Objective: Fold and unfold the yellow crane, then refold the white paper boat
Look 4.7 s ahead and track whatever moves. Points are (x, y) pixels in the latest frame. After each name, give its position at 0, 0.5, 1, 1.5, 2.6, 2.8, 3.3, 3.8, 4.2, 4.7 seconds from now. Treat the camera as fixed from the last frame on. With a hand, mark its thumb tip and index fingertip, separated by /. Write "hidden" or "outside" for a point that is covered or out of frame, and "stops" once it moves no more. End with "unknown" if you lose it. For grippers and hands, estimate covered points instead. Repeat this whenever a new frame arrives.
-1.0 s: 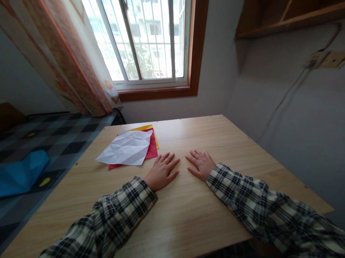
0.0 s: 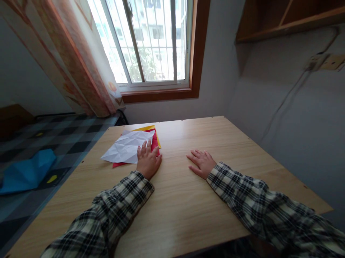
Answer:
white creased paper sheet: (129, 147) (128, 147) (161, 141) (184, 147) (189, 150) (190, 150) (189, 148) (185, 146) (185, 145) (188, 143)
left hand: (161, 155)/(159, 148) (158, 153)/(150, 145) (180, 166)/(180, 148) (202, 178)/(204, 164) (176, 150)/(175, 142) (177, 150)/(177, 146) (176, 148)/(176, 144) (171, 146)/(172, 142) (170, 147)/(167, 137) (166, 148)/(172, 140)
right hand: (189, 167)/(187, 156) (189, 166)/(187, 156) (191, 159)/(189, 147) (196, 151)/(192, 146) (204, 144)/(202, 142) (205, 144)/(202, 141) (204, 147)/(201, 144) (206, 146)/(207, 134) (204, 148)/(200, 143) (205, 145)/(204, 142)

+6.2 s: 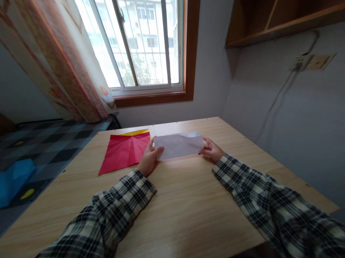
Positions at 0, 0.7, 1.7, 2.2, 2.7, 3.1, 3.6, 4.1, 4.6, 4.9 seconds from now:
white creased paper sheet: (179, 146) (182, 155) (182, 155) stops
left hand: (165, 147)/(162, 138) (168, 150)/(168, 147) stops
right hand: (199, 152)/(198, 137) (198, 150)/(197, 147) (200, 146)/(197, 148) (200, 147)/(198, 148) (200, 147)/(198, 148) stops

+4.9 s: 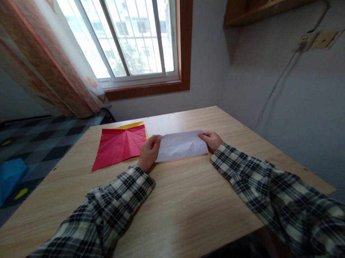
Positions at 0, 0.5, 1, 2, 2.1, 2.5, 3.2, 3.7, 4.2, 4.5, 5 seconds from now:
white creased paper sheet: (182, 145) (183, 143) (185, 141) (190, 133) (190, 133) (192, 131) (181, 130) (181, 130) (177, 130) (175, 128) (174, 127)
left hand: (161, 139)/(163, 139) (168, 142)/(162, 135) (170, 146)/(170, 148) (174, 141)/(175, 150) (172, 140)/(175, 152) (178, 146)/(173, 159) (166, 139)/(160, 145) (170, 140)/(168, 156) (164, 139)/(162, 148) (160, 137)/(159, 144) (158, 135)/(157, 143)
right hand: (197, 134)/(195, 136) (198, 133)/(197, 134) (200, 131)/(198, 132) (184, 141)/(188, 154) (185, 140)/(189, 154) (185, 139)/(189, 154) (191, 135)/(188, 148) (190, 135)/(188, 149) (189, 136)/(185, 147) (191, 133)/(187, 144) (197, 130)/(190, 142)

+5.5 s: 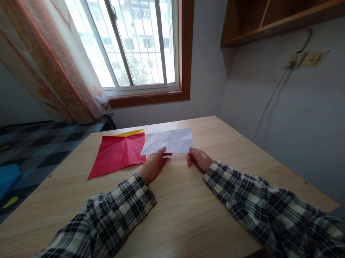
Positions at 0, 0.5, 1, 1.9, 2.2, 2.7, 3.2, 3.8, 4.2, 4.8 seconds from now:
white creased paper sheet: (169, 141) (164, 145) (170, 153) (176, 161) (176, 155) (177, 155) (180, 156) (177, 160) stops
left hand: (166, 147)/(168, 151) (162, 150)/(161, 145) (167, 156)/(168, 149) (169, 152)/(169, 145) (169, 153)/(168, 145) (170, 155)/(171, 145) (164, 147)/(167, 142) (169, 150)/(173, 154) (170, 150)/(169, 142) (170, 151)/(172, 149)
right hand: (190, 147)/(188, 163) (188, 149)/(182, 156) (183, 163)/(185, 139) (185, 167)/(183, 166) (186, 162)/(185, 165) (188, 152)/(184, 156) (187, 152)/(191, 160) (185, 156)/(194, 164) (185, 158)/(187, 154) (186, 159)/(184, 148)

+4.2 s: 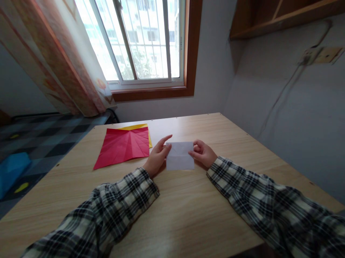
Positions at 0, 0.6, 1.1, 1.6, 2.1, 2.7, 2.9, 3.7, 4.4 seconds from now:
white creased paper sheet: (180, 156) (181, 156) (181, 156) (181, 156) (182, 152) (183, 152) (182, 150) (184, 149) (184, 144)
left hand: (173, 144)/(172, 136) (174, 145)/(175, 144) (173, 145)/(172, 145) (173, 145)/(172, 145) (179, 150)/(179, 148) (179, 151)/(179, 153) (179, 150)/(178, 152) (180, 154)/(180, 154) (182, 156)/(181, 150)

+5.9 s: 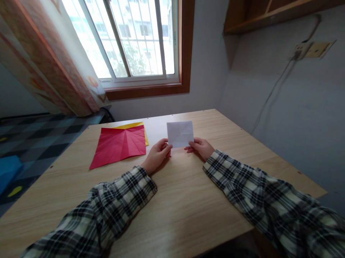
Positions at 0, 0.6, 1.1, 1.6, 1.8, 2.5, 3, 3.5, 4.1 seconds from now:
white creased paper sheet: (181, 134) (178, 136) (177, 136) (176, 136) (176, 138) (175, 137) (180, 150) (179, 151) (177, 155)
left hand: (174, 146)/(174, 144) (176, 148)/(174, 146) (172, 145)/(171, 146) (166, 139)/(171, 148) (165, 139)/(171, 145) (174, 147)/(175, 148) stops

